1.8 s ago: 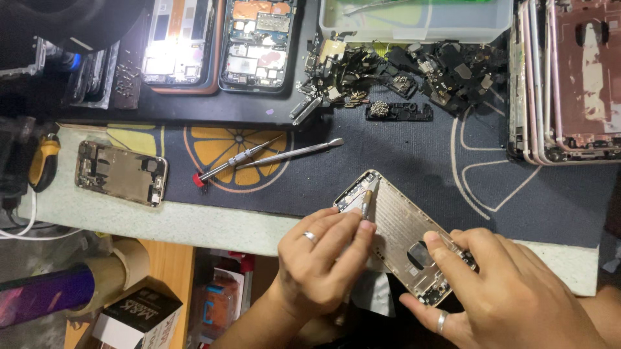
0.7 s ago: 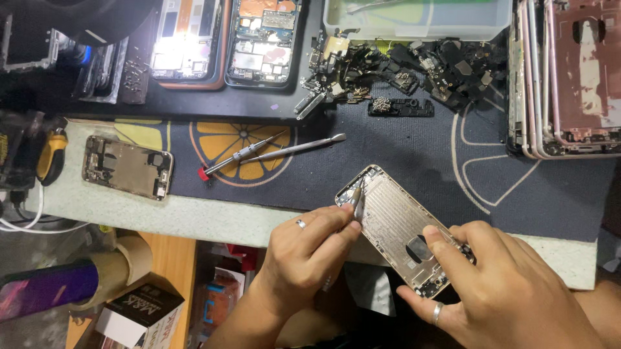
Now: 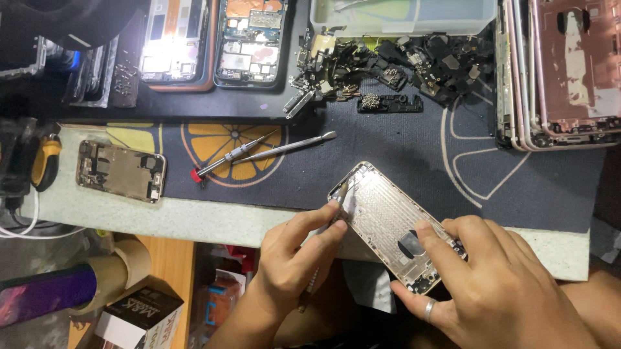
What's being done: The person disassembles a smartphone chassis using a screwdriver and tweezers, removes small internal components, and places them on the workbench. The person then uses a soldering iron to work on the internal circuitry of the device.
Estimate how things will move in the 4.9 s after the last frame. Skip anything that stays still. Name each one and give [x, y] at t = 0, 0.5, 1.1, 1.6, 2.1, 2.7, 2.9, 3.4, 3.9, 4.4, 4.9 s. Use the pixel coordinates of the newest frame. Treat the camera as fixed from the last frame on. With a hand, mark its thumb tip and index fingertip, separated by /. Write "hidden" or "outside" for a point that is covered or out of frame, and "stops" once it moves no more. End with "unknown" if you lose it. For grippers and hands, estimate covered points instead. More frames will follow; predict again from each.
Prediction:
gold phone back housing: [396, 227] [397, 226] [402, 220] [397, 206] [373, 204] [394, 230] [384, 227] [379, 199] [389, 207] stops
metal precision knife with ribbed handle: [326, 238] [316, 237] [287, 206] [279, 210] [281, 213] [282, 227] [273, 222] [272, 209] [294, 212] [298, 219] [297, 212]
left hand: [336, 232]/[339, 218] [334, 222]/[332, 215] [314, 195]/[311, 192] [303, 196]/[269, 182] [308, 194]/[252, 173] [312, 206]/[259, 193] [305, 202]/[252, 184] [306, 196]/[256, 165] [322, 211]/[280, 164] [327, 220]/[292, 181] [325, 217]/[286, 173]
right hand: [407, 291]/[427, 228] [408, 291]/[429, 229] [419, 282]/[430, 217] [424, 274]/[432, 204] [379, 235]/[373, 180] [372, 263]/[389, 212] [368, 256]/[372, 204] [373, 230]/[363, 175] [374, 213]/[373, 186] [379, 204]/[380, 201] [380, 215]/[379, 208]

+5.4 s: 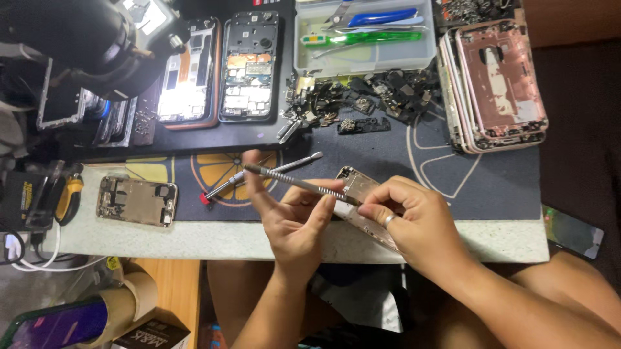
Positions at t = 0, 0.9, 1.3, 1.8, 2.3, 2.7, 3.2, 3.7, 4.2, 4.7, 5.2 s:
metal precision knife with ribbed handle: [304, 185] [314, 182] [314, 179] [315, 175] [317, 175] [318, 174] [317, 174] [319, 172] stops
left hand: [328, 201]/[260, 161] [356, 200]/[314, 172] [359, 203]/[318, 168] [358, 197]/[319, 163] [361, 196]/[323, 160] [362, 197]/[324, 162] [364, 197]/[324, 162] [363, 196]/[328, 161] [367, 199]/[331, 160] [366, 200]/[332, 161] [371, 199]/[333, 161]
right hand: [365, 210]/[369, 210] [370, 203]/[374, 201] [369, 201]/[375, 198] [369, 199]/[373, 199] [374, 200]/[375, 197] stops

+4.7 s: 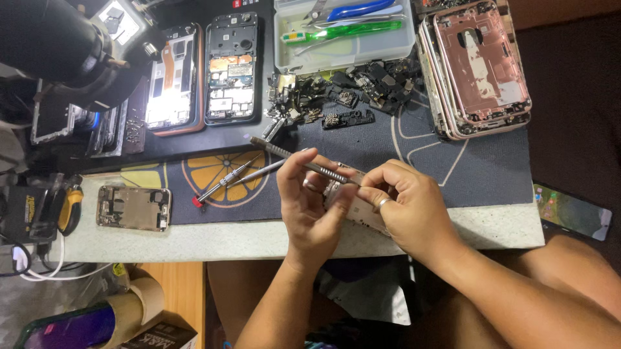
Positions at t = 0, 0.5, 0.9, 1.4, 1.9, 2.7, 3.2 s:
left hand: [352, 191]/[314, 153] [358, 190]/[315, 154] [352, 191]/[316, 153] [354, 187]/[318, 153] [352, 186]/[321, 156] [353, 197]/[326, 166] [343, 185]/[340, 159]
right hand: [363, 191]/[367, 189] [359, 189]/[367, 189] [361, 190]/[367, 190] [363, 194]/[365, 192] [363, 194]/[366, 194] [360, 202]/[356, 201] [358, 205]/[347, 208]

